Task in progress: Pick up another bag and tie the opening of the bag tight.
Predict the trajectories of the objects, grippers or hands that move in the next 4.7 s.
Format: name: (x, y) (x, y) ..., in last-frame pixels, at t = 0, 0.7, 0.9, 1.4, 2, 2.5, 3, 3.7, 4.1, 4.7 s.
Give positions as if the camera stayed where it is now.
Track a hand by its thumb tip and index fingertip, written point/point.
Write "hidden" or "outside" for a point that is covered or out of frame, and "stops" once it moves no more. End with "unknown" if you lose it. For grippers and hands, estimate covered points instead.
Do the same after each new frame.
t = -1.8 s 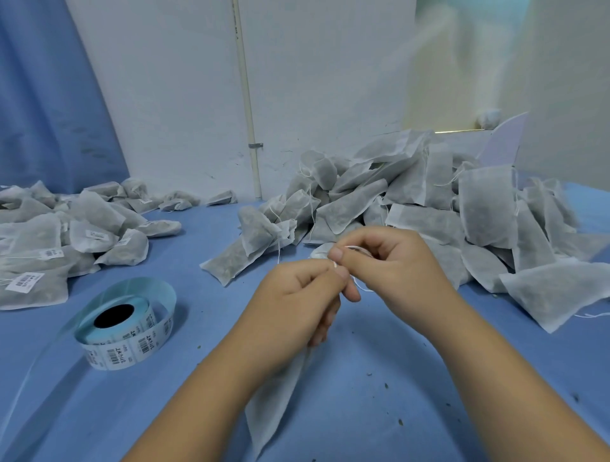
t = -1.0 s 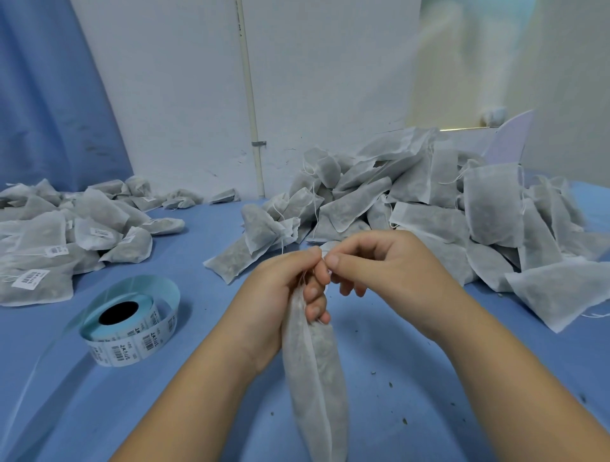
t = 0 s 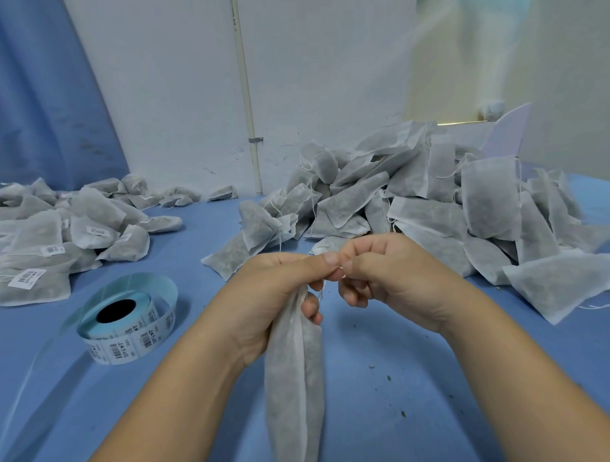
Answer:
white mesh drawstring bag: (294, 376) (310, 373) (310, 372) (304, 370) (296, 373) (290, 371) (301, 379) (304, 376) (304, 380) (291, 371)
left hand: (348, 266)/(344, 280) (335, 265)/(344, 278) (333, 260)/(341, 277) (328, 256)/(334, 278) (330, 257)/(334, 280) (340, 263)/(334, 288) (349, 278)/(346, 289) (339, 276)/(326, 293) (337, 282)/(325, 303) (305, 265)/(310, 280)
right hand: (339, 271)/(337, 283) (350, 270)/(349, 282) (339, 260)/(344, 270) (334, 268)/(316, 263) (334, 269)/(327, 277) (339, 273)/(342, 276) (336, 269)/(334, 280) (326, 267)/(331, 280) (335, 278)/(333, 287) (360, 259)/(363, 271)

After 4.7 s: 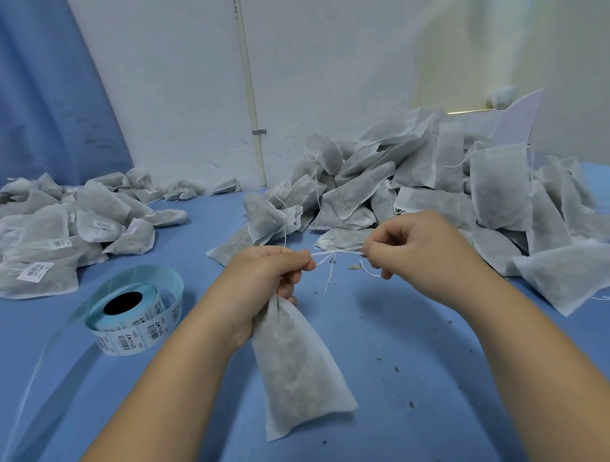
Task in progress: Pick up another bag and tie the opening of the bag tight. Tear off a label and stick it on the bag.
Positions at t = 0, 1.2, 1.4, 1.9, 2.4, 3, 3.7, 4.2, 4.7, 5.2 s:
white mesh drawstring bag: (297, 362) (299, 295) (297, 288) (276, 273) (145, 312) outside outside (21, 331) (27, 330) (39, 333)
roll of barcode labels on blue backing: (127, 313) (127, 313) (127, 313) (127, 313) (114, 316) (99, 320) (103, 316) (127, 309) (125, 308) (130, 302)
white barcode label: hidden hidden hidden hidden hidden hidden (80, 304) (76, 324) (70, 329) (79, 330)
left hand: (311, 256)/(316, 271) (290, 246)/(301, 253) (283, 244)/(305, 258) (277, 244)/(293, 251) (150, 304)/(161, 287) outside outside/(3, 355) (29, 353)/(56, 349) (50, 355)/(59, 356) (59, 362)/(74, 348)
right hand: (367, 250)/(370, 262) (314, 287)/(312, 292) (307, 288)/(300, 286) (283, 313)/(267, 263) (206, 330)/(182, 323) (9, 374)/(52, 383) (86, 345)/(74, 335) (86, 365)/(74, 354) (55, 352)/(60, 343) (62, 347)/(69, 347)

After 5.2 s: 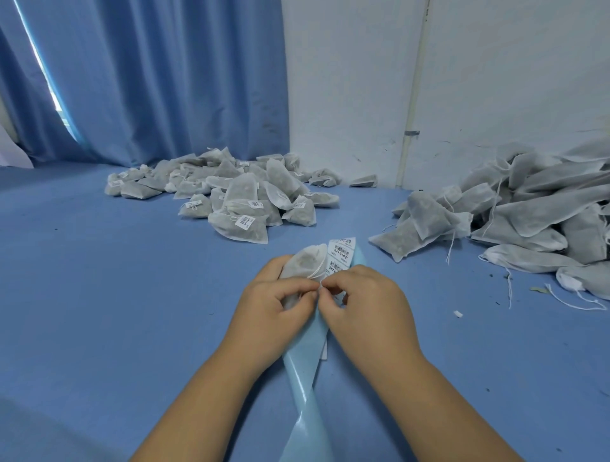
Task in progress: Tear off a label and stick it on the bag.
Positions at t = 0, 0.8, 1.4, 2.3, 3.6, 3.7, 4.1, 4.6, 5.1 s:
white mesh drawstring bag: (303, 269) (307, 271) (262, 289) (539, 238) (558, 286) (556, 285) (546, 291) (540, 294) (594, 311)
roll of barcode labels on blue backing: (339, 264) (344, 264) (328, 273) stops
white barcode label: (330, 274) (337, 273) (370, 274) (562, 281) (546, 286) (540, 282) (526, 290) (534, 293) (542, 297)
left hand: (310, 294)/(327, 287) (310, 298)/(329, 292) (258, 267)/(281, 272) (472, 234)/(509, 194) (565, 296)/(512, 255) (558, 297)/(513, 258) (542, 303)/(521, 266) (510, 278)/(512, 278) (569, 317)/(566, 277)
right hand: (321, 284)/(318, 285) (333, 291)/(333, 300) (387, 273)/(382, 280) (577, 278)/(582, 284) (550, 289)/(546, 290) (553, 291)/(540, 292) (533, 297)/(518, 293) (526, 311)/(500, 291) (542, 288)/(548, 298)

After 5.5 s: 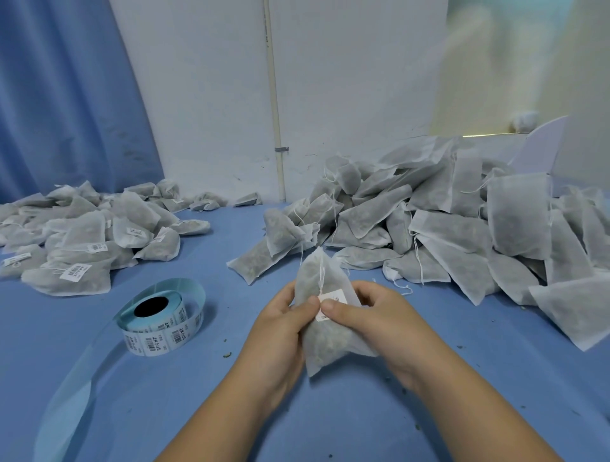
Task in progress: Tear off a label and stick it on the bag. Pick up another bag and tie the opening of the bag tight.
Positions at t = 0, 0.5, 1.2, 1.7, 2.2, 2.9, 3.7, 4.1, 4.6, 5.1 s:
white mesh drawstring bag: (329, 314) (340, 310) (318, 306) (276, 285) (150, 244) (29, 233) stops
white mesh drawstring bag: (282, 231) (282, 231) (282, 231) (282, 231) (282, 231) (282, 231) (282, 231) (281, 230) (292, 221) (315, 257)
white barcode label: (330, 304) (339, 306) (311, 307) (240, 280) (71, 235) hidden hidden hidden hidden hidden
left hand: (324, 301)/(333, 283) (342, 320)/(343, 300) (295, 285)/(313, 303) (242, 273)/(247, 279) (72, 246)/(78, 256) (105, 221)/(111, 218) (270, 286)/(279, 276) (261, 280)/(267, 271) (255, 279)/(264, 265) (288, 265)/(285, 245)
right hand: (319, 302)/(322, 296) (338, 285)/(345, 296) (307, 323)/(311, 302) (250, 288)/(252, 301) (139, 262)/(136, 274) (172, 277)/(162, 292) (308, 279)/(305, 283) (272, 228)/(293, 222) (284, 238)/(299, 236) (297, 289)/(311, 270)

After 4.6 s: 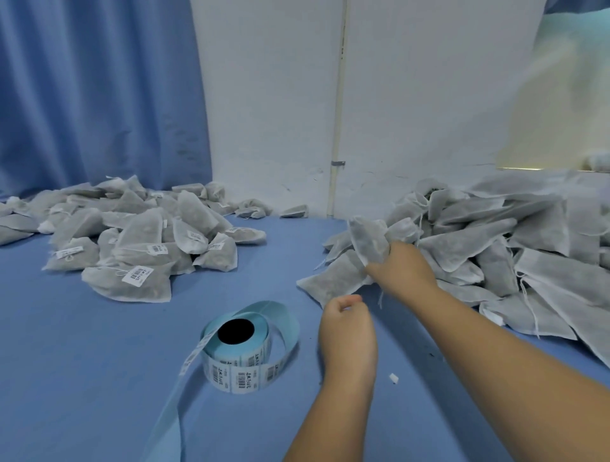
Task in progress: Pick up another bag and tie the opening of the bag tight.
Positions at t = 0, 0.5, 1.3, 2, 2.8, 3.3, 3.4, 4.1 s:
white mesh drawstring bag: (370, 244) (423, 293) (396, 318) (425, 388) (413, 438) (400, 434) (405, 440) (433, 435)
left hand: (360, 312)/(365, 296) (411, 303)/(413, 279) (419, 304)/(415, 303) (484, 317)/(487, 322) (489, 366)/(517, 382) (512, 359)/(519, 399) (534, 375)/(536, 418) (487, 306)/(507, 306)
right hand: (370, 263)/(384, 262) (414, 332)/(434, 311) (409, 370)/(417, 345) (493, 311)/(493, 321) (516, 339)/(517, 348) (518, 355)/(527, 361) (519, 345)/(531, 351) (507, 343)/(504, 357)

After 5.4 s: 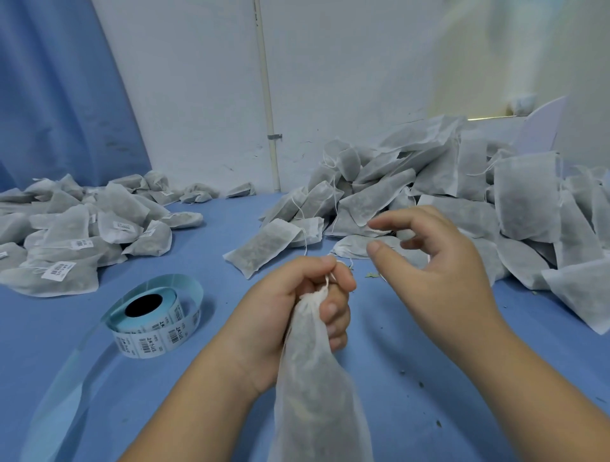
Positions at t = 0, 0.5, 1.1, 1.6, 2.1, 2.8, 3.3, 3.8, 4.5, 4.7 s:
white mesh drawstring bag: (317, 391) (311, 394) (289, 401) (268, 405) (278, 401) (283, 398) (289, 396) stops
left hand: (339, 265)/(351, 292) (345, 280)/(352, 317) (344, 286)/(335, 325) (342, 298)/(340, 334) (357, 307)/(354, 318) (349, 284)/(337, 315) (352, 271)/(332, 313) (340, 287)/(342, 303) (345, 289)/(339, 302) (346, 290)/(339, 304)
right hand: (367, 244)/(365, 230) (346, 283)/(342, 294) (342, 302)/(345, 310) (346, 313)/(343, 316) (358, 317)/(355, 320) (337, 295)/(343, 304) (335, 293)/(342, 304) (337, 289)/(345, 290) (340, 294)/(342, 308) (342, 295)/(345, 305)

